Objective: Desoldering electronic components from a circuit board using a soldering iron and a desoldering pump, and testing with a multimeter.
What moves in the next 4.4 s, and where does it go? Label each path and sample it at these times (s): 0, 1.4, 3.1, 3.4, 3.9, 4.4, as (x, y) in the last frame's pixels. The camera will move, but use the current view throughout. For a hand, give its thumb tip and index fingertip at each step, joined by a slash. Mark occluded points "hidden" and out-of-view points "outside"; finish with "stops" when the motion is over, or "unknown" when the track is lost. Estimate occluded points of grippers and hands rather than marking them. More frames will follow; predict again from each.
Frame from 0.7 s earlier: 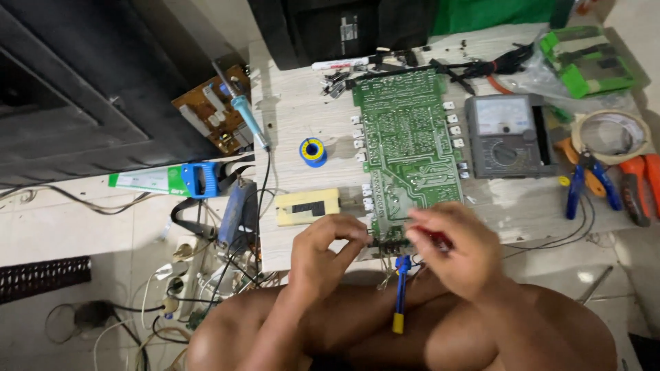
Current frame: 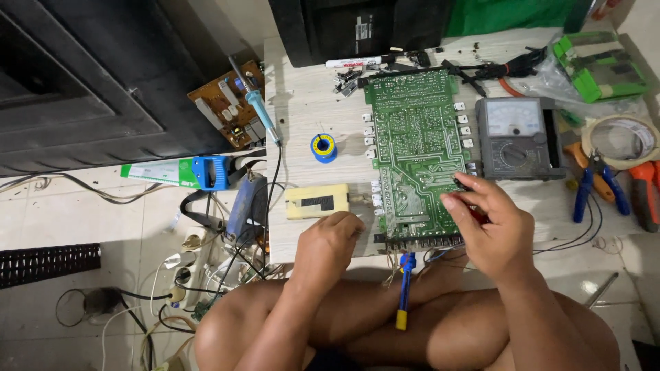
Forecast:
red multimeter probe: (474, 211) (427, 361) (385, 240) (376, 215) (335, 191) (359, 190)
black multimeter probe: (464, 189) (467, 352) (404, 222) (406, 231) (477, 167) (468, 183)
left hand: (352, 234)/(360, 231) (452, 345)/(451, 330) (382, 209)/(386, 207) (360, 195)/(355, 189) (354, 172)/(360, 154) (378, 184)/(375, 170)
right hand: (449, 200)/(454, 177) (468, 358)/(473, 349) (408, 249)/(394, 230) (385, 243)/(391, 211) (496, 178)/(484, 178) (451, 185)/(455, 175)

